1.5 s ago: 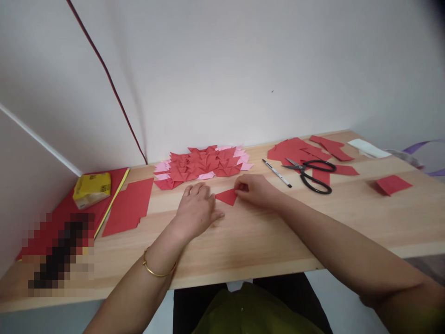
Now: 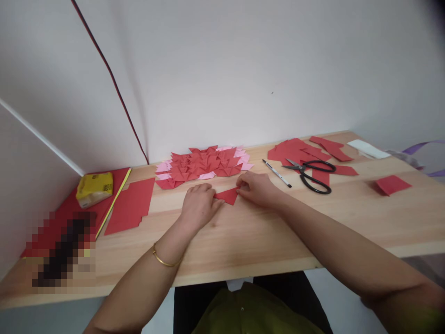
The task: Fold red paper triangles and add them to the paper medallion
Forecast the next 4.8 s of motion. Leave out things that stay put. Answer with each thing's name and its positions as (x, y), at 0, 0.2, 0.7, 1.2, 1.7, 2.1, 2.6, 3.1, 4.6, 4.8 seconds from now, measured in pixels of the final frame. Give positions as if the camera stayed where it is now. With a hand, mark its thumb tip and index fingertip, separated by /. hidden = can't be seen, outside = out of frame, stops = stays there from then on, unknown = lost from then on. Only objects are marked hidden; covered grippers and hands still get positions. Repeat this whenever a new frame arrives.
folded red paper triangle: (227, 196) (227, 196) (225, 187) (223, 182) (222, 189) (218, 183) (226, 183) (221, 187) (228, 184) (229, 188)
left hand: (221, 201)/(215, 199) (221, 199)/(215, 195) (219, 190)/(212, 180) (222, 190)/(220, 191) (226, 195)/(227, 191) (221, 190)/(219, 187) (223, 189)/(221, 187) (225, 196)/(225, 191) (204, 175)/(203, 174) (218, 186)/(216, 183)
right hand: (240, 189)/(240, 187) (239, 194)/(238, 189) (238, 186)/(241, 183) (233, 186)/(232, 184) (230, 193)/(230, 195) (235, 185)/(232, 185) (233, 194)/(232, 196) (242, 189)/(242, 191) (230, 195)/(222, 190) (230, 195)/(222, 191)

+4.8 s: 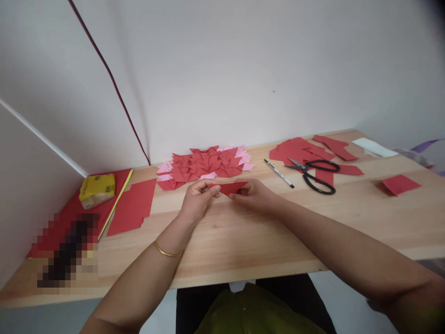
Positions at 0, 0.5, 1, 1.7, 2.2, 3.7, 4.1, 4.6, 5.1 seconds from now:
folded red paper triangle: (230, 188) (231, 192) (226, 189) (226, 182) (228, 190) (222, 194) (224, 199) (229, 196) (228, 195)
left hand: (219, 187)/(217, 184) (228, 193)/(230, 195) (218, 187)/(218, 189) (207, 181)/(211, 176) (222, 192)/(229, 191) (206, 195)/(209, 197) (203, 194)/(206, 197) (225, 205)/(226, 204) (221, 204)/(221, 203)
right hand: (231, 195)/(223, 191) (234, 193)/(233, 195) (243, 186)/(243, 188) (245, 184)/(244, 185) (237, 190)/(236, 193) (241, 190)/(240, 194) (241, 193)/(240, 196) (242, 192)/(242, 193) (240, 187)/(237, 187)

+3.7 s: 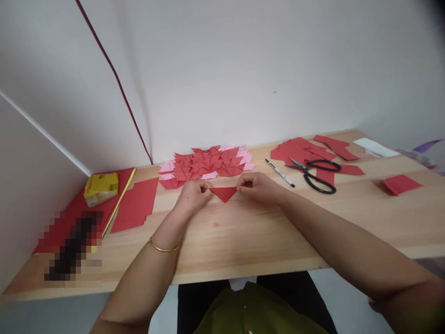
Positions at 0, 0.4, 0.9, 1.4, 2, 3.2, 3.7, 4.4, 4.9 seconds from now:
folded red paper triangle: (224, 193) (225, 198) (230, 195) (229, 194) (228, 194) (225, 181) (220, 180) (232, 185) (219, 169)
left hand: (208, 193)/(210, 196) (205, 193)/(207, 196) (226, 204)/(227, 203) (222, 202)/(223, 202) (230, 217)/(233, 203) (220, 183)/(216, 171) (221, 180)/(217, 182) (227, 188)/(222, 193) (218, 179)/(214, 185)
right hand: (242, 189)/(241, 192) (242, 192)/(242, 195) (243, 191)/(243, 192) (242, 186)/(238, 186) (239, 190)/(239, 191) (228, 179)/(230, 182) (225, 181)/(227, 182) (230, 171)/(231, 177) (230, 175)/(231, 175)

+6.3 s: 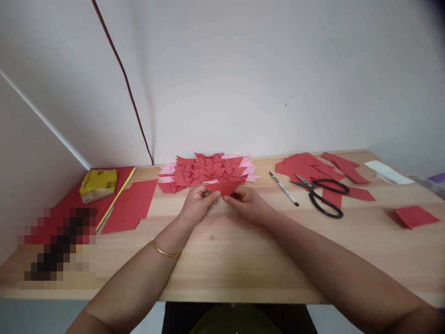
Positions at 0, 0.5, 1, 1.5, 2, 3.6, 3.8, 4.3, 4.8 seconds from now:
folded red paper triangle: (225, 187) (225, 186) (224, 188) (221, 184) (222, 187) (222, 198) stops
left hand: (221, 192)/(217, 195) (206, 181)/(205, 186) (222, 195)/(221, 196) (217, 188)/(219, 189) (216, 188)/(216, 185) (219, 196)/(218, 191) (220, 194)/(219, 191) (221, 197)/(219, 193) (217, 194)/(217, 187)
right hand: (224, 199)/(221, 201) (225, 198)/(222, 198) (223, 198)/(221, 199) (234, 183)/(225, 190) (232, 186)/(222, 184) unknown

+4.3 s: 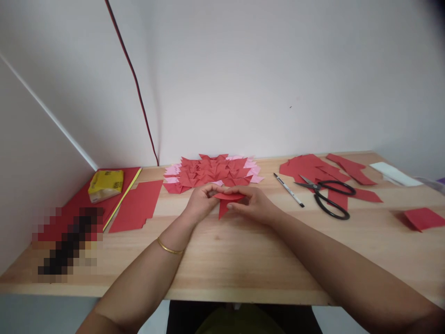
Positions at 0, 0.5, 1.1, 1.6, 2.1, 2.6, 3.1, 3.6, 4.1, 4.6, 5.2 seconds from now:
folded red paper triangle: (227, 199) (226, 199) (224, 189) (223, 191) (222, 191) (224, 194) (224, 195) (226, 196) (230, 191) stops
left hand: (226, 197)/(225, 193) (222, 194)/(222, 187) (222, 187)/(220, 183) (223, 188)/(221, 184) (225, 191)/(227, 187) (226, 192)/(228, 188) (228, 193)/(229, 190) (231, 197)/(233, 193) (233, 199)/(232, 195) (233, 200)/(232, 195) (230, 196)/(230, 196)
right hand: (229, 206)/(224, 194) (229, 209)/(228, 209) (225, 205)/(228, 206) (231, 197)/(225, 199) (232, 192)/(237, 195) (233, 192)/(238, 196) (232, 194)/(237, 198) (234, 196)/(234, 198) (232, 192)/(236, 196) (232, 193)/(236, 196) (231, 196)/(232, 197)

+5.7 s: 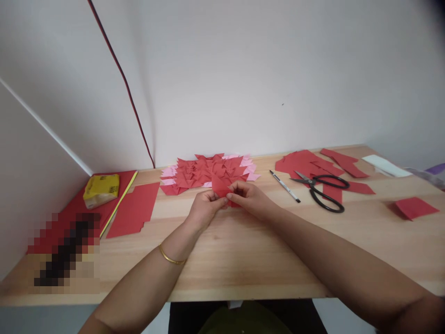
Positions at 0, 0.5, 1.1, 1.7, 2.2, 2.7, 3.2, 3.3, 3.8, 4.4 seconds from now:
left hand: (231, 199)/(229, 197) (228, 195)/(226, 194) (225, 193)/(226, 195) (234, 205)/(229, 208) (229, 196)/(228, 195) (223, 191)/(222, 195) (219, 188)/(214, 192) (217, 187)/(210, 191) (226, 193)/(223, 191) (220, 187)/(221, 193)
right hand: (228, 196)/(229, 197) (229, 195)/(231, 198) (229, 195)/(232, 198) (229, 194)/(234, 197) (230, 197)/(232, 197) (230, 201)/(229, 195) (235, 190)/(233, 182) (236, 186)/(233, 181) (228, 194)/(229, 198) (230, 191)/(226, 193)

